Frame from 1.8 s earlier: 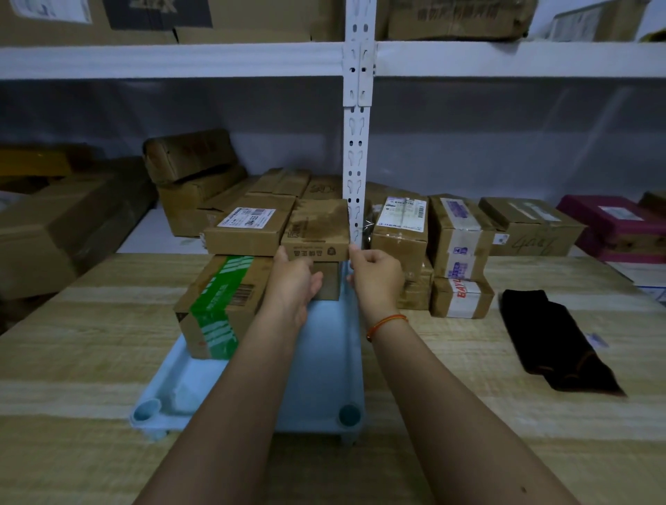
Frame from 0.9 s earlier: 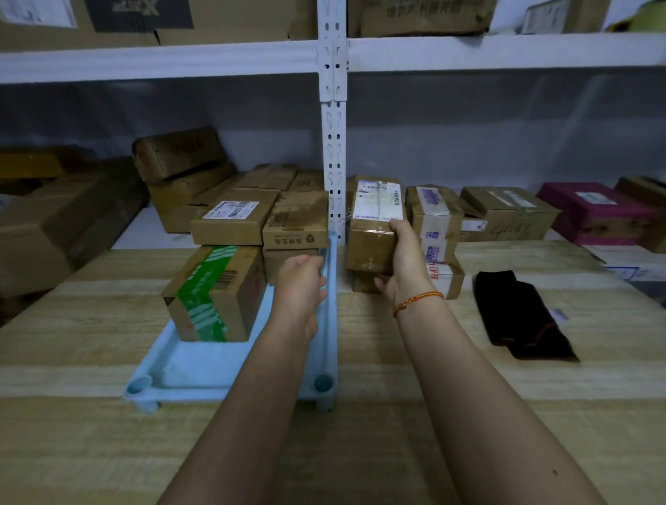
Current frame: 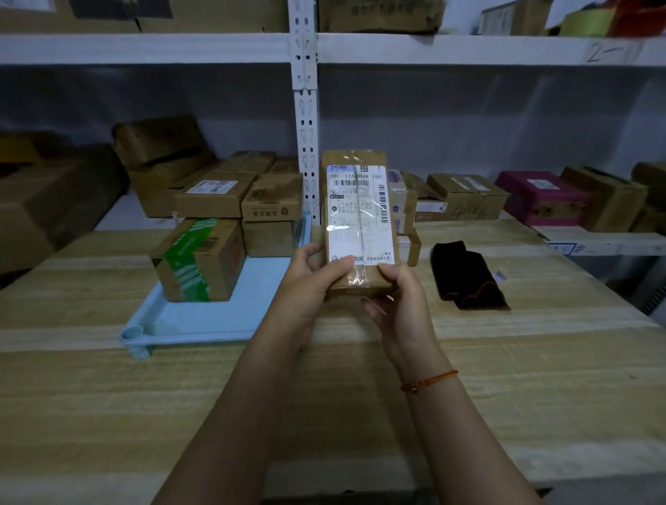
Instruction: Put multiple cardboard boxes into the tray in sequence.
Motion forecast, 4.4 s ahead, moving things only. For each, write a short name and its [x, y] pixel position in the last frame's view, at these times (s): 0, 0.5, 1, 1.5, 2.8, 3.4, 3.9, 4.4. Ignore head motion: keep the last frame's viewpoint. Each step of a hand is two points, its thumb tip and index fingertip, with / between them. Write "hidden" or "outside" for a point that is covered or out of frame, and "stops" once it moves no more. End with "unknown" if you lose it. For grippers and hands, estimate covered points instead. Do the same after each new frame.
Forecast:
long CENSTO cardboard box with white label: [357, 221] [353, 229] [353, 226] [363, 241] [355, 241] [352, 255] [355, 262] [363, 249]
left hand: [352, 260]/[332, 245] [347, 275]/[320, 248] [363, 276]/[314, 241] [324, 255]/[320, 232] [321, 267]/[315, 237] [315, 235]/[332, 247] [315, 225]/[335, 247] [339, 254]/[335, 248]
right hand: [376, 265]/[373, 260] [366, 273]/[366, 262] [337, 264]/[377, 237] [387, 256]/[379, 242] [388, 277]/[374, 259] [384, 276]/[382, 267] [386, 271]/[385, 274] [402, 251]/[375, 255]

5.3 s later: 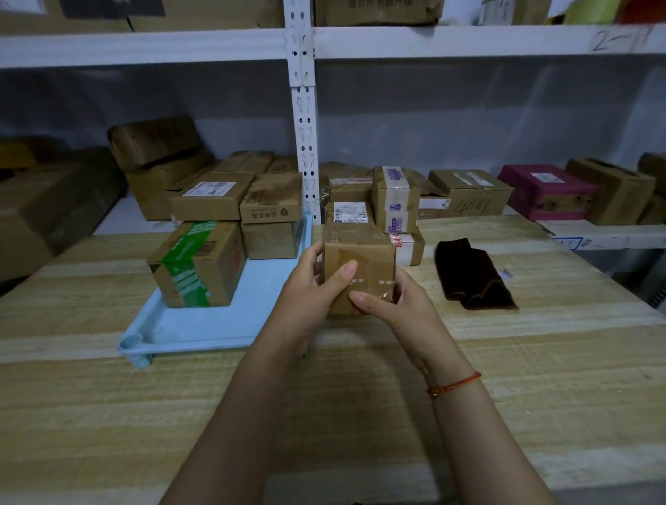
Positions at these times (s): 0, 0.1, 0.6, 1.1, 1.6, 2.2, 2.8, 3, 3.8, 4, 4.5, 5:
long CENSTO cardboard box with white label: [359, 267] [361, 266] [365, 266] [360, 253] [368, 242] [370, 250] [371, 261] [370, 263] [367, 246] [359, 248] [328, 247] [298, 245]
left hand: [354, 263]/[341, 240] [357, 265]/[344, 241] [353, 272]/[345, 243] [366, 288]/[323, 226] [378, 315]/[336, 230] [345, 264]/[339, 236] [317, 253]/[336, 240] [306, 253]/[322, 240] [390, 288]/[335, 232] [385, 290]/[325, 233] [307, 240]/[286, 248] [260, 240]/[283, 247]
right hand: [350, 297]/[360, 267] [353, 296]/[360, 267] [353, 293]/[364, 264] [355, 305]/[374, 256] [387, 267]/[386, 263] [379, 282]/[387, 259] [363, 286]/[397, 267] [365, 296]/[389, 269] [361, 301]/[403, 245] [364, 302]/[407, 240] [341, 299]/[381, 250] [335, 272]/[350, 256]

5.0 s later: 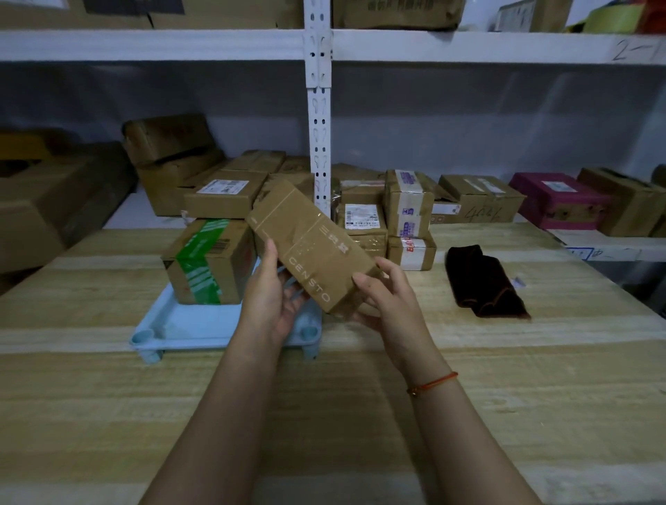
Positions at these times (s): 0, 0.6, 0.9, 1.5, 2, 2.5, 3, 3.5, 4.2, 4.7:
long CENSTO cardboard box with white label: [312, 246] [226, 221] [194, 220] stops
cardboard box with purple-printed tape: [408, 203] [408, 203] [408, 203] [408, 203] [408, 203] [408, 203] [410, 198] [432, 184] [412, 234] [380, 245]
left hand: [276, 239]/[298, 247] [188, 188]/[210, 207] [158, 203]/[174, 213] [150, 215]/[159, 225] [155, 200]/[145, 200] [365, 200]/[364, 197] [393, 175]/[389, 196] [394, 173]/[423, 186] [353, 241]/[383, 245] [361, 263]/[333, 265]
right hand: [350, 275]/[365, 258] [227, 232]/[260, 191] [201, 252]/[207, 203] [203, 262]/[228, 216] [257, 256]/[270, 230] [400, 228]/[403, 219] [422, 205]/[438, 198] [418, 202]/[450, 187] [373, 272]/[466, 244] [393, 268]/[417, 268]

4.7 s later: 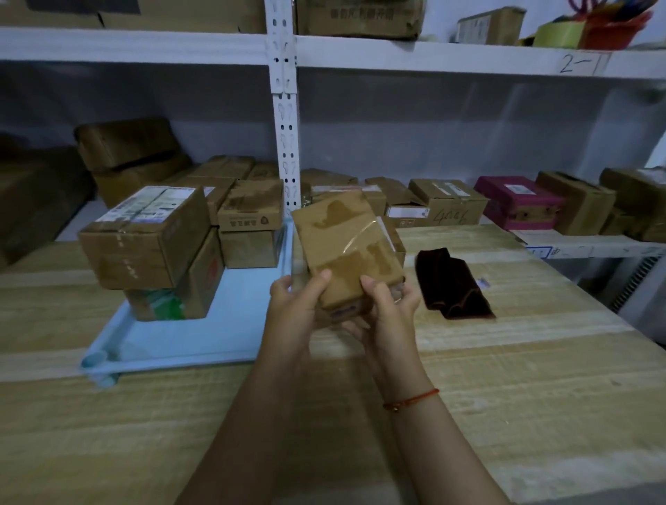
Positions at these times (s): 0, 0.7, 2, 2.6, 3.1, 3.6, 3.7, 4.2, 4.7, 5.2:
cardboard box with purple-printed tape: [347, 253] [338, 254] [348, 270] [348, 269] [352, 261] [353, 259] [353, 258] [351, 261] [362, 254] [357, 258]
left hand: [327, 272]/[301, 274] [344, 277]/[293, 256] [310, 261]/[332, 262] [322, 263]/[326, 246] [331, 260]/[329, 242] [331, 263]/[327, 243] [333, 264]/[326, 245] [329, 259]/[325, 249] [306, 248]/[339, 252] [318, 270]/[302, 254]
right hand: [359, 276]/[385, 274] [358, 283]/[394, 254] [387, 258]/[353, 268] [371, 267]/[348, 270] [377, 258]/[359, 272] [357, 275]/[370, 274] [357, 276]/[371, 273] [338, 289]/[370, 266] [351, 278]/[411, 264] [396, 276]/[389, 278]

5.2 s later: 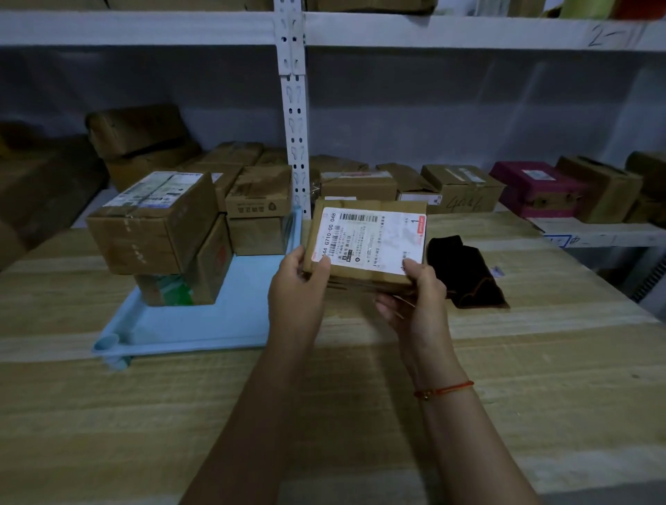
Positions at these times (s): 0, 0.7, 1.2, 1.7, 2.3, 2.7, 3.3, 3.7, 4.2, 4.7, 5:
cardboard box with purple-printed tape: [365, 245] [371, 245] [364, 253] [373, 253] [363, 254] [368, 259] [370, 259] [381, 263] [384, 260] [358, 250] [340, 244]
left hand: [325, 256]/[309, 240] [340, 250]/[323, 244] [293, 241]/[326, 251] [301, 242]/[327, 236] [327, 251]/[307, 228] [331, 248]/[332, 238] [337, 240]/[330, 228] [331, 247]/[348, 237] [368, 272]/[344, 242] [323, 250]/[328, 251] [300, 253]/[296, 244]
right hand: [406, 262]/[398, 265] [412, 260]/[395, 264] [428, 253]/[392, 260] [419, 258]/[413, 260] [416, 272]/[399, 273] [414, 275]/[393, 277] [400, 281]/[379, 285] [389, 286]/[363, 297] [388, 289]/[356, 306] [394, 264]/[377, 268] [386, 268]/[383, 262]

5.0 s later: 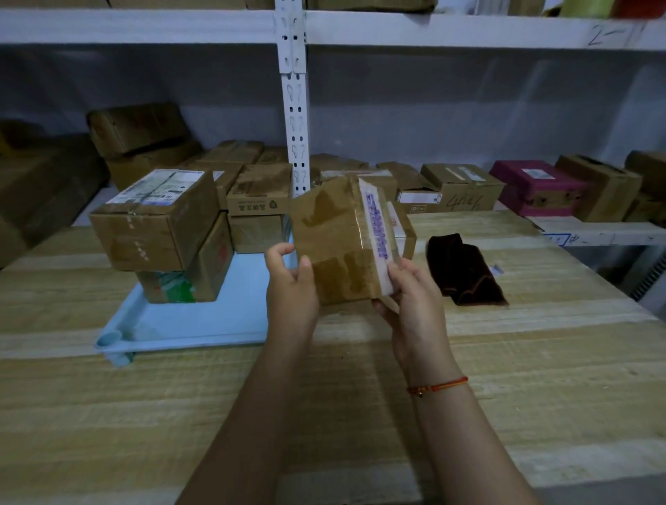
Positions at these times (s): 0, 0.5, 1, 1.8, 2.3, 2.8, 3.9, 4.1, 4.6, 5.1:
cardboard box with purple-printed tape: [341, 241] [327, 233] [332, 227] [264, 146] [256, 148] [220, 142] [203, 146] stops
small cardboard box with red-lettered tape: [404, 229] [404, 229] [404, 229] [404, 229] [404, 229] [404, 229] [404, 229] [404, 229] [386, 225] [400, 224]
left hand: [301, 250]/[298, 241] [329, 244]/[316, 244] [299, 232]/[321, 243] [251, 183]/[249, 167] [255, 180]/[239, 164] [224, 168]/[224, 169] [227, 172]/[248, 171] [259, 167]/[277, 167] [350, 216]/[362, 217] [369, 229]/[383, 232]
right hand: [387, 265]/[383, 260] [380, 260]/[366, 245] [381, 237]/[362, 245] [288, 124]/[280, 162] [276, 132]/[273, 161] [248, 116]/[249, 133] [250, 132]/[248, 150] [287, 141]/[287, 157] [361, 238]/[401, 227] [380, 236]/[422, 230]

